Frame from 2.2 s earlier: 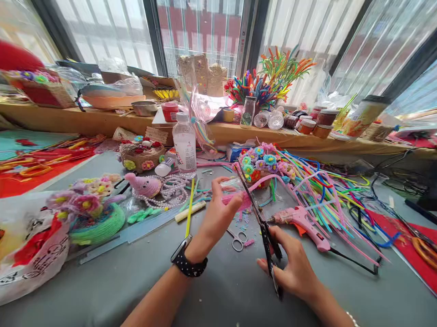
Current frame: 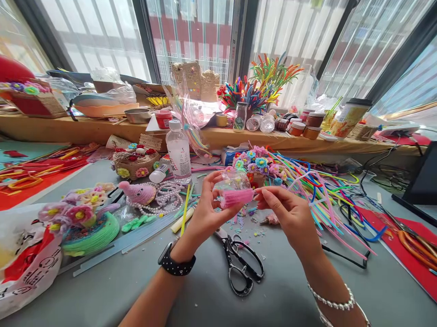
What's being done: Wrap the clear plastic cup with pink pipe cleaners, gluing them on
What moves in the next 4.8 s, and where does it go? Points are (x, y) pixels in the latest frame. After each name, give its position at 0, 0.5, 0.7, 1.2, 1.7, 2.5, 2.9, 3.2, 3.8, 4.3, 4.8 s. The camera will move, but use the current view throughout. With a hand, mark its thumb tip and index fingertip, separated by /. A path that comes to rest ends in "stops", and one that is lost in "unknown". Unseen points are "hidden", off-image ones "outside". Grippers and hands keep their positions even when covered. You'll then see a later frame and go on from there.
clear plastic cup with pink pipe cleaner strips: (234, 189) (242, 197) (242, 198) (241, 198) (234, 197) (242, 210) (244, 209) (247, 205) stops
left hand: (243, 205)/(223, 175) (249, 211)/(230, 180) (253, 211)/(231, 182) (244, 199)/(231, 184) (231, 186)/(231, 182) (238, 191)/(240, 191) (244, 200)/(248, 193) (253, 212)/(247, 195) (257, 212)/(247, 195) (257, 211)/(245, 195) (254, 207)/(248, 194)
right hand: (264, 195)/(256, 197) (263, 205)/(259, 203) (264, 205)/(260, 206) (265, 205)/(262, 206) (260, 207)/(255, 207) (249, 228)/(253, 189) (251, 222)/(257, 198) (251, 222)/(260, 193) (251, 222)/(256, 197) (251, 221)/(255, 197) (268, 205)/(264, 217)

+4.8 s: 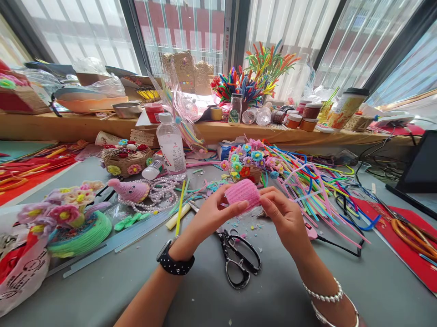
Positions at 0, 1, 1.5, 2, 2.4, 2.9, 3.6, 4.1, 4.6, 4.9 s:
clear plastic cup with pink pipe cleaner strips: (244, 198) (250, 198) (250, 199) (251, 201) (256, 204) (261, 207) (262, 212) (252, 208) (243, 202) (246, 201)
left hand: (249, 201)/(243, 188) (250, 213)/(246, 190) (250, 219)/(244, 190) (252, 222)/(246, 187) (258, 227)/(249, 183) (260, 229)/(251, 191) (267, 240)/(256, 195) (261, 231)/(250, 182) (255, 219)/(237, 181) (257, 221)/(242, 179)
right hand: (263, 199)/(259, 210) (268, 196)/(262, 206) (268, 197)/(266, 208) (266, 198)/(267, 211) (272, 197)/(270, 213) (279, 190)/(275, 212) (280, 192)/(284, 216) (270, 190)/(267, 212) (258, 198)/(245, 191) (262, 194)/(248, 191)

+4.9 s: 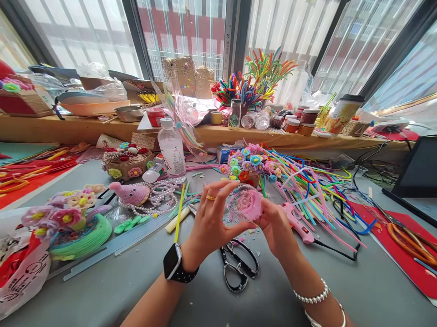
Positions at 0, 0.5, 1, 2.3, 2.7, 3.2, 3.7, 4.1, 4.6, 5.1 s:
clear plastic cup with pink pipe cleaner strips: (244, 205) (248, 208) (247, 208) (243, 200) (231, 199) (243, 204) (245, 198) (251, 201) (256, 202) (244, 211)
left hand: (254, 225)/(241, 184) (244, 219)/(244, 185) (244, 219)/(244, 186) (221, 187)/(213, 179) (241, 199)/(228, 183) (238, 197)/(239, 189) (247, 209)/(240, 189) (248, 209)/(241, 187) (256, 226)/(265, 196) (251, 224)/(249, 190)
right hand: (260, 199)/(246, 195) (263, 203)/(244, 198) (262, 203)/(244, 198) (245, 213)/(252, 186) (236, 225)/(247, 189) (263, 205)/(263, 194) (260, 203)/(258, 205) (263, 202)/(262, 217) (261, 203)/(257, 213) (243, 219)/(244, 216)

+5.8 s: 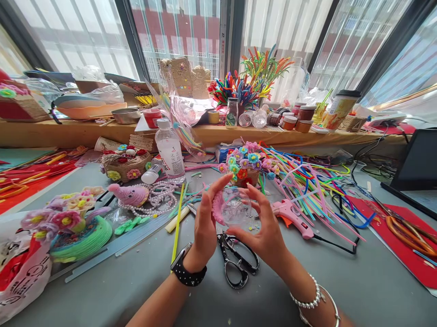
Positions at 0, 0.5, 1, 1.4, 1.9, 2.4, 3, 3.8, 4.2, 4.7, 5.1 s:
clear plastic cup with pink pipe cleaner strips: (231, 208) (229, 217) (228, 217) (229, 218) (229, 217) (221, 228) (229, 220) (254, 195) (262, 192) (251, 195) (259, 188)
left hand: (202, 193)/(228, 179) (207, 199)/(232, 188) (207, 199)/(233, 184) (209, 200)/(236, 186) (207, 199)/(234, 185) (196, 188)/(227, 182) (206, 190)/(240, 186) (218, 206)/(242, 183) (222, 208)/(247, 185) (215, 203)/(241, 181) (245, 253)/(262, 208)
right hand: (228, 230)/(247, 187) (221, 237)/(233, 194) (221, 238)/(233, 193) (221, 239)/(233, 193) (220, 239)/(233, 194) (219, 254)/(222, 201) (223, 246)/(230, 195) (242, 212)/(262, 180) (250, 205)/(270, 177) (243, 211)/(258, 180) (259, 204)/(259, 177)

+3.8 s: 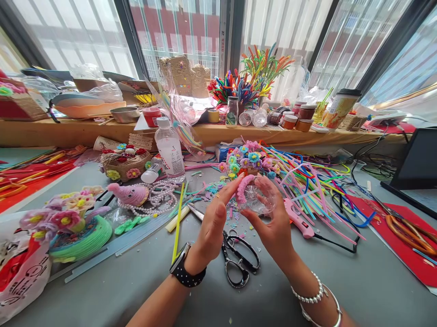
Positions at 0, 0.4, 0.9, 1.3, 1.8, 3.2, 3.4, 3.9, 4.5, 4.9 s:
clear plastic cup with pink pipe cleaner strips: (255, 194) (262, 191) (252, 195) (260, 187) (256, 196) (251, 198) (246, 197) (245, 200) (247, 201) (248, 202)
left hand: (220, 205)/(243, 182) (223, 207)/(248, 185) (216, 202)/(242, 180) (246, 253)/(263, 207) (240, 231)/(249, 190) (255, 239)/(261, 194) (238, 213)/(240, 180) (227, 195)/(237, 178) (228, 187)/(245, 190) (232, 193)/(244, 189)
right hand: (242, 212)/(263, 180) (251, 204)/(271, 176) (244, 210)/(259, 179) (261, 204)/(259, 176) (264, 210)/(246, 184) (260, 207)/(243, 188) (246, 214)/(246, 187) (234, 221)/(248, 186) (237, 216)/(257, 180) (237, 219)/(256, 181)

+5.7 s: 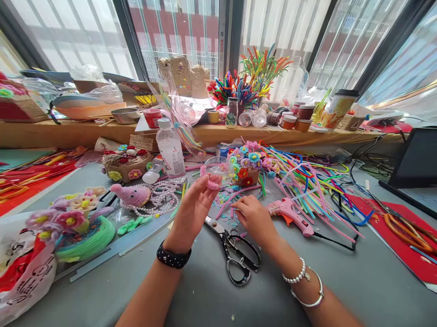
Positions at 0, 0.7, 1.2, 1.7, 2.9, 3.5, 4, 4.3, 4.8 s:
clear plastic cup with pink pipe cleaner strips: (216, 174) (204, 170) (205, 169) (210, 171) (196, 171) (201, 171) (225, 192) (222, 183) (202, 172)
long pink pipe cleaner: (234, 195) (236, 190) (292, 170) (331, 171) (307, 171) (304, 195) (252, 215) (292, 207) (280, 244)
left hand: (206, 177)/(209, 176) (195, 173)/(200, 175) (201, 177)/(206, 175) (207, 178)/(209, 177) (191, 172)/(192, 174) (193, 172)/(196, 173) (215, 179)/(223, 177) (205, 175)/(222, 175) (192, 171)/(205, 169)
right hand: (236, 209)/(229, 209) (235, 194)/(230, 197) (300, 174)/(300, 168) (330, 171)/(336, 175) (331, 167)/(330, 170) (315, 166)/(309, 166) (243, 199)/(242, 205) (289, 182)/(281, 186) (258, 221)/(252, 225)

